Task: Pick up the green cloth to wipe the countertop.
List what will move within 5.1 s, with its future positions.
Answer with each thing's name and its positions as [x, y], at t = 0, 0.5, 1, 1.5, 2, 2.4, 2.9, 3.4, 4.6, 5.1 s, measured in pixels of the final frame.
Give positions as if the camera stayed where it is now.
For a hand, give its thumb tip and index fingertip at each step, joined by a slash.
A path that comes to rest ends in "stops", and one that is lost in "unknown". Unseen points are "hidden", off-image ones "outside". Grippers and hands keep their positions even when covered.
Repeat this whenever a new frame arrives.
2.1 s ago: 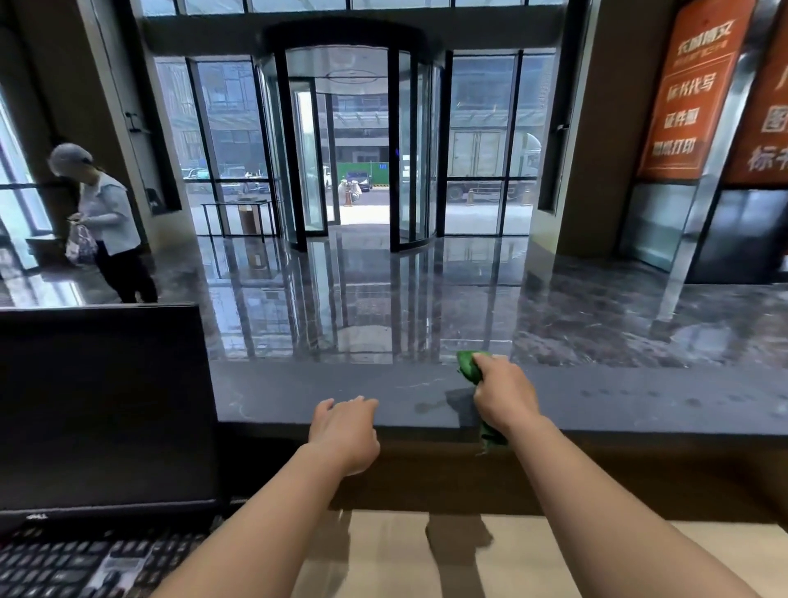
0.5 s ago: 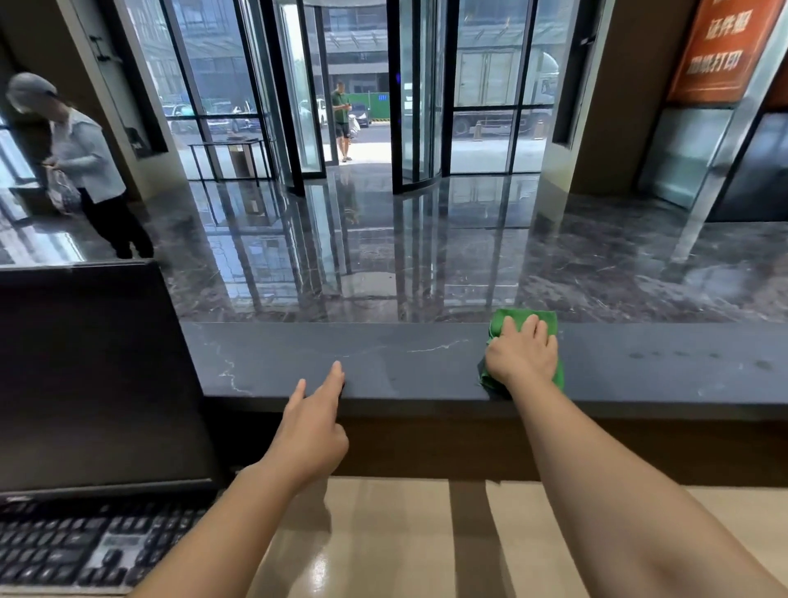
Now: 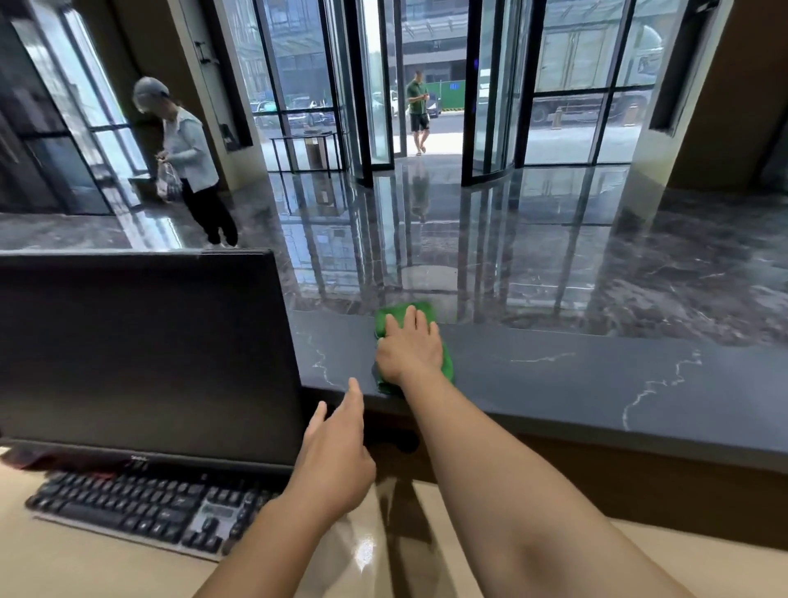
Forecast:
green cloth: [409, 344] [365, 350] [573, 364] [456, 368] [350, 383] [409, 388] [551, 405] [757, 438] [761, 380] outside
left hand: [346, 437]/[344, 367] [346, 443]/[341, 371] [396, 451]/[381, 378] [351, 473]/[344, 405] [350, 473]/[339, 406] [418, 479]/[439, 436] [558, 485]/[583, 461] [685, 485]/[685, 433] [697, 406]/[680, 379] [705, 412]/[690, 382]
right hand: [385, 342]/[392, 309] [349, 347]/[344, 323] [559, 356]/[558, 327] [430, 355]/[442, 328] [339, 398]/[320, 357] [403, 408]/[385, 366] [542, 428]/[526, 374] [736, 436]/[721, 382] [732, 358]/[725, 326] outside

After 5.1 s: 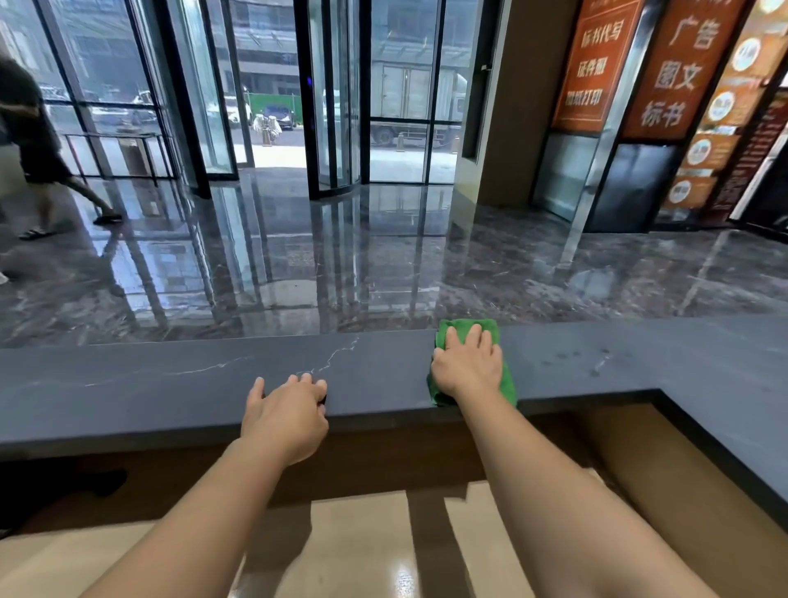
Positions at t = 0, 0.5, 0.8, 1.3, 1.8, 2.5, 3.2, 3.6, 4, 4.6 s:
green cloth: [470, 360] [389, 378] [510, 373] [408, 389] [431, 397] [380, 398] [521, 348] [605, 355] [534, 373] [601, 371]
left hand: [316, 392]/[324, 368] [316, 398]/[327, 385] [311, 396]/[322, 385] [289, 396]/[322, 368] [292, 393]/[322, 371] [304, 397]/[319, 369] [462, 367]/[466, 377] [473, 378]/[473, 365] [471, 379]/[473, 369] [470, 379]/[472, 372]
right hand: [442, 346]/[455, 324] [364, 367]/[366, 339] [493, 359]/[497, 336] [376, 373]/[387, 345] [430, 420]/[418, 369] [348, 399]/[350, 359] [514, 337]/[514, 314] [598, 345]/[625, 330] [510, 364]/[530, 335] [588, 359]/[596, 338]

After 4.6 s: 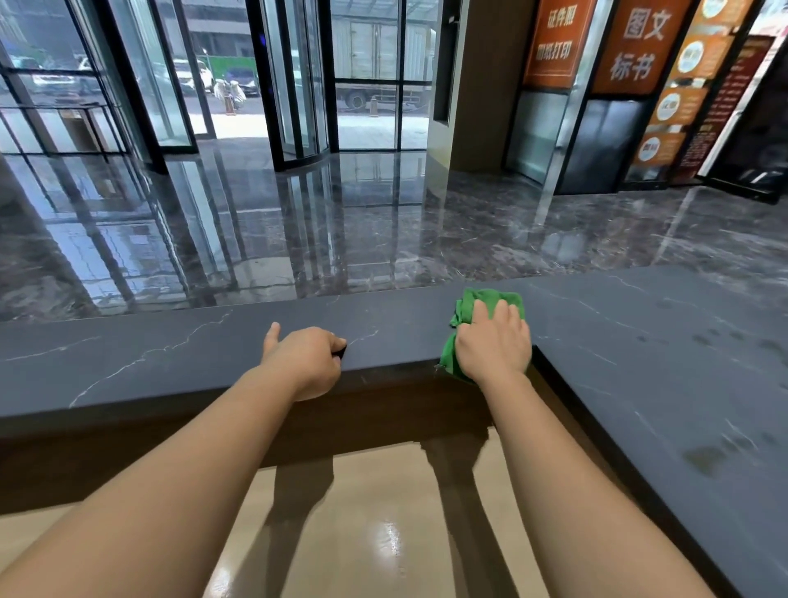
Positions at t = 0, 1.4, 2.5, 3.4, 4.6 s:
green cloth: [484, 332] [397, 355] [457, 373] [625, 355] [565, 353]
left hand: [333, 348]/[345, 340] [248, 379]/[279, 336] [277, 402]/[313, 354] [465, 366]/[499, 325] [595, 389]/[588, 357]
right hand: [468, 320]/[483, 298] [345, 377]/[399, 337] [446, 359]/[466, 343] [630, 335]/[601, 310] [560, 353]/[537, 320]

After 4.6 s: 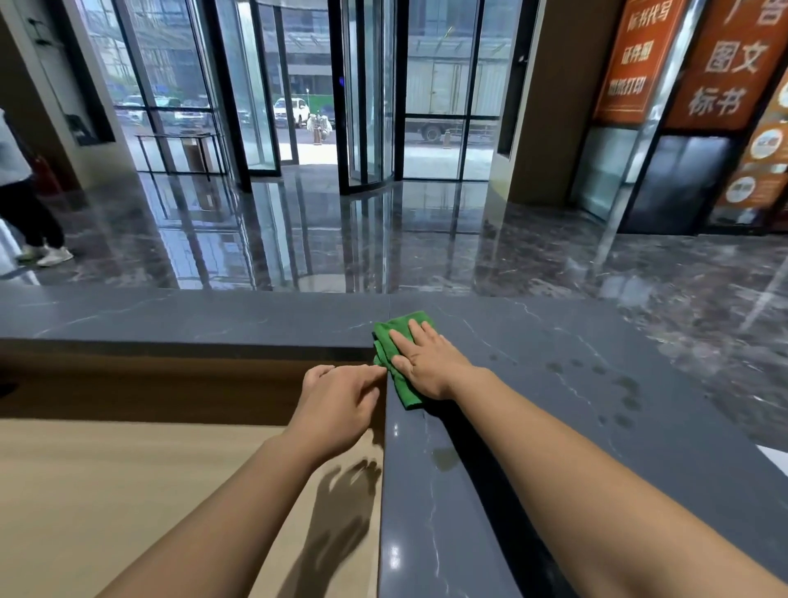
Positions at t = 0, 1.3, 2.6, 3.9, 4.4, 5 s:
green cloth: [408, 356] [460, 306] [582, 321] [571, 326] [568, 329] [572, 369]
left hand: [378, 379]/[390, 354] [435, 375]/[431, 354] [476, 390]/[445, 392] [512, 393]/[483, 389] [513, 393]/[490, 392] [501, 358]/[472, 334]
right hand: [395, 354]/[394, 326] [451, 300]/[454, 282] [567, 316]/[578, 299] [552, 321]/[562, 301] [560, 324]/[560, 303] [555, 366]/[560, 338]

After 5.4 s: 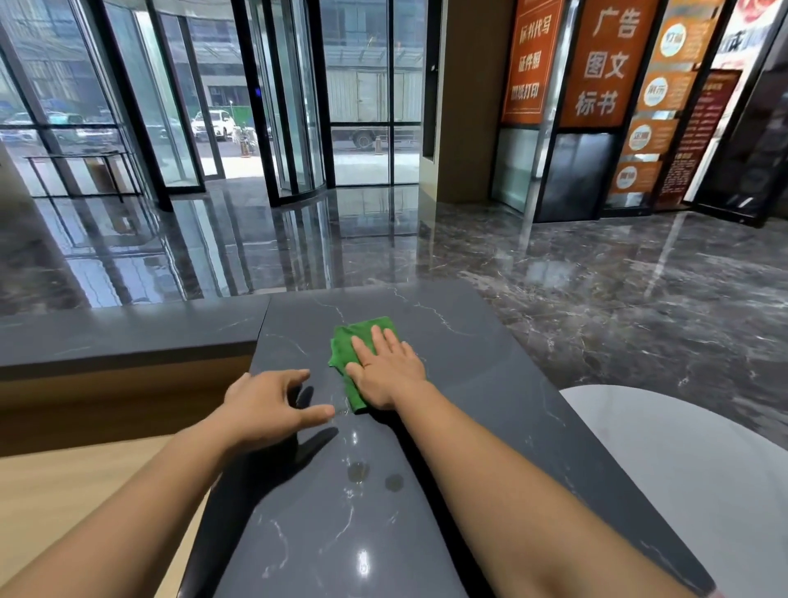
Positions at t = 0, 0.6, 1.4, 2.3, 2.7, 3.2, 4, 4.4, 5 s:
green cloth: [366, 361] [506, 359] [448, 389] [407, 416] [514, 391] [480, 452] [581, 459] [460, 501] [615, 497]
left hand: [338, 401]/[311, 359] [348, 462]/[323, 388] [366, 547]/[315, 496] [367, 544]/[318, 503] [366, 541]/[327, 470] [368, 537]/[329, 472] [369, 536]/[328, 485] [371, 536]/[327, 487] [362, 549]/[322, 487]
right hand: [353, 360]/[359, 333] [485, 356]/[499, 332] [434, 389]/[444, 356] [383, 419]/[398, 379] [498, 389]/[510, 359] [453, 449]/[476, 406] [555, 452]/[576, 413] [426, 503]/[457, 445] [593, 493]/[623, 449]

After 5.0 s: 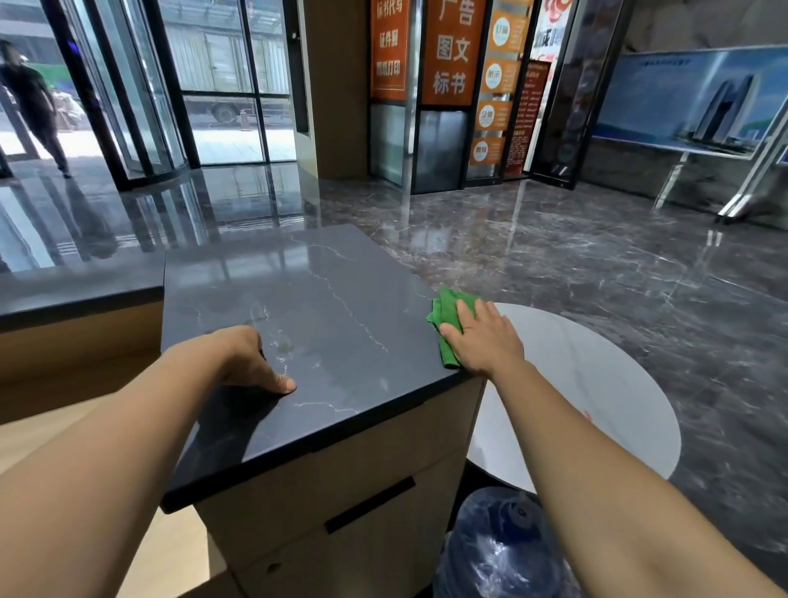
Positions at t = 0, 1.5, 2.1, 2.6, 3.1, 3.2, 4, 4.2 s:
green cloth: [458, 325] [374, 282] [250, 273] [197, 295] [315, 264] [307, 265] [197, 303] [268, 282]
left hand: [297, 388]/[257, 370] [253, 309]/[229, 300] [119, 302]/[150, 315] [104, 293]/[136, 323] [102, 305]/[142, 328] [99, 304]/[140, 329] stops
right hand: [444, 322]/[461, 299] [353, 284]/[368, 267] [227, 275]/[236, 253] [179, 293]/[181, 272] [298, 265]/[310, 249] [285, 267]/[299, 250] [176, 307]/[182, 283] [249, 284]/[259, 263]

